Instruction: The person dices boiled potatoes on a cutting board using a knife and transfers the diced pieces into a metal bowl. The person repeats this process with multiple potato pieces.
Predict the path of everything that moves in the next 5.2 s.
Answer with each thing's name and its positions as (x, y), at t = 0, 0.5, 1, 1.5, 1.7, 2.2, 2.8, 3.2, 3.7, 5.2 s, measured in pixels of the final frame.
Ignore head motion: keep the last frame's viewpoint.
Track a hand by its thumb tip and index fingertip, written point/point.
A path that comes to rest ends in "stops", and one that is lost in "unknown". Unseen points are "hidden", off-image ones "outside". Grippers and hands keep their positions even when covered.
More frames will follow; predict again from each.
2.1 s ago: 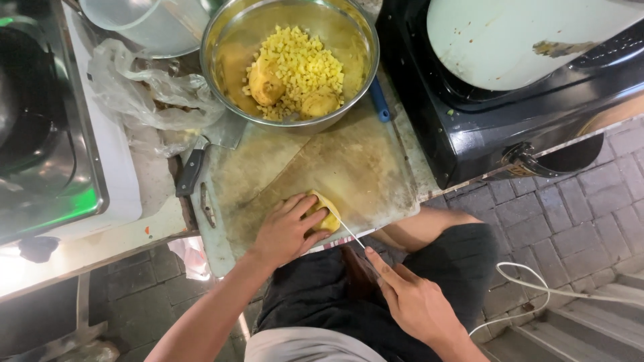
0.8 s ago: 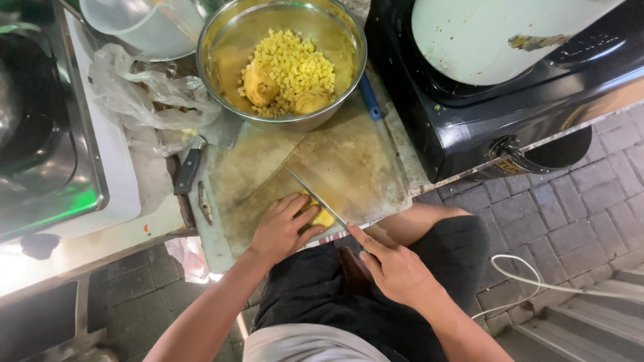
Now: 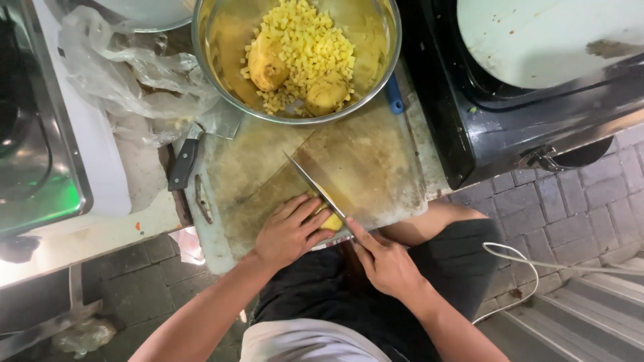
large kitchen knife with brown handle: (335, 209) (337, 218) (335, 215) (330, 211) (329, 220) (324, 210) (332, 226) (328, 227) (320, 211) (322, 225)
left hand: (336, 233)/(329, 213) (335, 236)/(323, 221) (334, 233)/(326, 217) (330, 238)/(327, 223) (329, 238)/(325, 225) (329, 235)/(325, 221) (328, 240)/(324, 229) (328, 240)/(322, 229) (330, 239)/(323, 227) (321, 237)/(319, 231)
right hand: (357, 248)/(350, 218) (364, 261)/(352, 223) (358, 259)/(347, 224) (353, 247)/(340, 212) (355, 263)/(346, 230) (347, 251)/(333, 221) (349, 258)/(336, 220) (353, 269)/(339, 230) (339, 243)/(329, 210) (344, 260)/(332, 223)

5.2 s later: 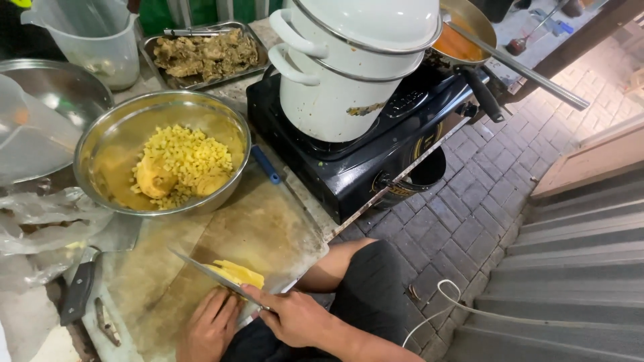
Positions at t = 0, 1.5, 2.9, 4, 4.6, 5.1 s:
large kitchen knife with brown handle: (234, 288) (247, 279) (257, 265) (299, 283) (295, 287) (284, 290)
stack of potato slices cut into strips: (238, 276) (231, 276) (244, 282) (253, 285) (249, 276) (247, 276)
left hand: (240, 302)/(237, 297) (231, 296)/(229, 284) (240, 296)/(240, 287) (250, 298)/(254, 273) (254, 291)/(240, 271) (244, 296)/(241, 274)
right hand: (263, 313)/(243, 283) (284, 298)/(267, 282) (289, 286)/(282, 279) (319, 321)/(314, 301) (306, 317)/(304, 297) (293, 328)/(290, 306)

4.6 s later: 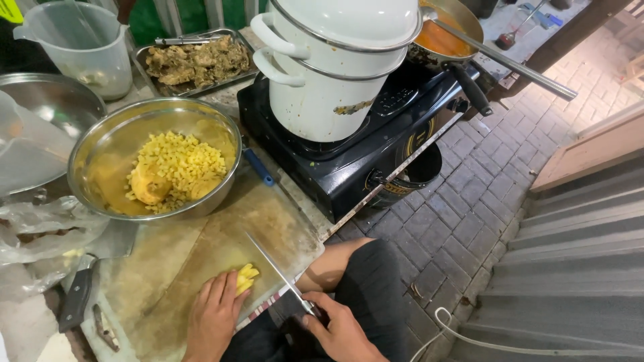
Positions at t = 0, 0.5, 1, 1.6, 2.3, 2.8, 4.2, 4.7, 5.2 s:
large kitchen knife with brown handle: (291, 286) (280, 289) (263, 297) (262, 300) (264, 305) (261, 303) (266, 297) (265, 296) (266, 289)
stack of potato slices cut into strips: (245, 278) (243, 278) (242, 280) (234, 285) (235, 285) (235, 284) (236, 284) (233, 284) (229, 281)
left hand: (250, 292)/(235, 273) (240, 297)/(237, 276) (236, 295)/(237, 272) (240, 301)/(231, 286) (242, 308)/(237, 294) (236, 303)/(238, 292) (234, 302)/(237, 292) (235, 296)/(234, 291) (238, 295)/(230, 292)
right hand: (302, 315)/(300, 296) (290, 327)/(287, 305) (278, 340)/(273, 316) (280, 340)/(275, 318) (277, 338)/(272, 314) (275, 340)/(272, 314) (281, 327)/(277, 313) (279, 321)/(273, 304) (291, 320)/(285, 303)

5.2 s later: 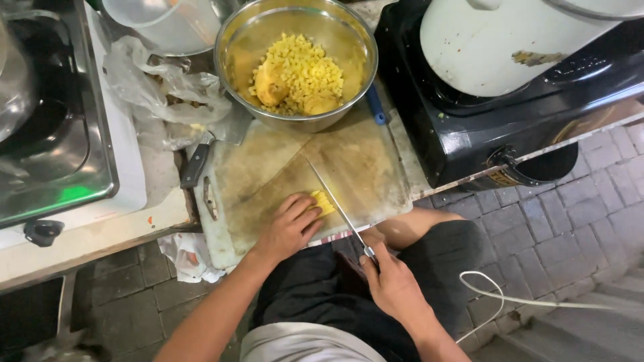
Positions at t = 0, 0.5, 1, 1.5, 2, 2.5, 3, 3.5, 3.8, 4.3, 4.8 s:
large kitchen knife with brown handle: (349, 224) (341, 221) (338, 223) (334, 218) (336, 204) (332, 219) (326, 205) (328, 217) (335, 213) (326, 216) (316, 203)
left hand: (325, 219)/(320, 213) (321, 216)/(320, 210) (321, 213)/(318, 209) (322, 213)/(319, 209) (323, 217)/(320, 209) (322, 214)/(317, 209) (323, 219)/(321, 211) (319, 217)/(315, 213) (318, 216)/(314, 212) (314, 212)/(313, 211) (317, 218)/(314, 214)
right hand: (364, 262)/(362, 244) (364, 266)/(355, 234) (362, 268)/(351, 235) (357, 258)/(346, 229) (357, 245)/(348, 213) (355, 259)/(344, 226) (347, 239)/(336, 215) (351, 255)/(340, 225) (358, 253)/(347, 221) (351, 257)/(338, 227) (339, 240)/(329, 211)

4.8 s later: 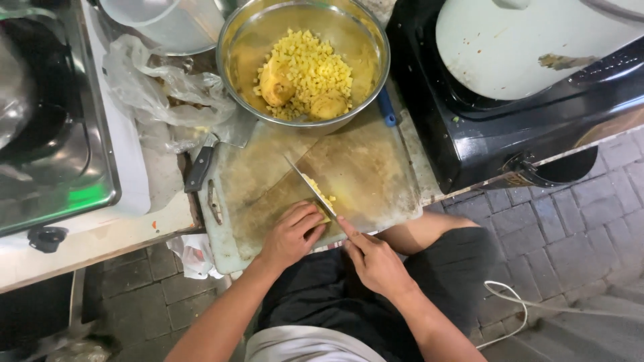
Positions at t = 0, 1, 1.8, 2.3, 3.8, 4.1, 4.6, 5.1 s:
large kitchen knife with brown handle: (325, 207) (318, 210) (317, 210) (326, 191) (448, 210) (406, 247) (365, 246) (347, 232)
stack of potato slices cut into strips: (321, 214) hidden hidden (311, 217) (305, 225) stops
handful of diced potato cubes: (322, 195) (322, 195) (322, 195) (322, 195) (322, 195) (322, 195) (336, 207) (338, 206)
left hand: (326, 224)/(324, 219) (323, 224)/(321, 220) (321, 224)/(320, 221) (319, 226)/(317, 222) (282, 46)/(276, 42) (312, 176)/(305, 160) (336, 224)/(317, 177) (335, 232)/(327, 196)
right hand: (348, 246)/(339, 216) (341, 247)/(331, 221) (340, 249)/(330, 224) (357, 228)/(344, 202) (467, 251)/(483, 238) (413, 275)/(413, 272) (366, 272)/(366, 269) (347, 257)/(349, 258)

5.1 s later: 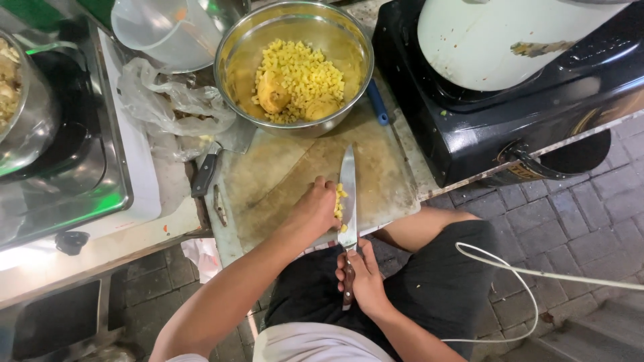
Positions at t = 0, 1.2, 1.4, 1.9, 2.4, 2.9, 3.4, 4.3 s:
large kitchen knife with brown handle: (348, 226) (365, 84) (352, 59) (361, 86) (403, 142) (393, 236) (339, 243) (330, 233)
handful of diced potato cubes: (339, 202) (346, 48) (309, 66) hidden hidden hidden hidden hidden
left hand: (339, 228)/(330, 194) (356, 76)/(341, 34) (303, 57)/(300, 40) (360, 78)/(361, 34) (301, 61)/(306, 60) (300, 127)/(297, 130) (310, 230)/(304, 221) (312, 225)/(309, 219)
right hand: (349, 250)/(352, 251) (374, 113)/(373, 102) (364, 81)/(364, 72) (369, 100)/(361, 87) (418, 188)/(409, 175) (414, 284)/(412, 255) (363, 288)/(352, 254) (355, 267)/(342, 238)

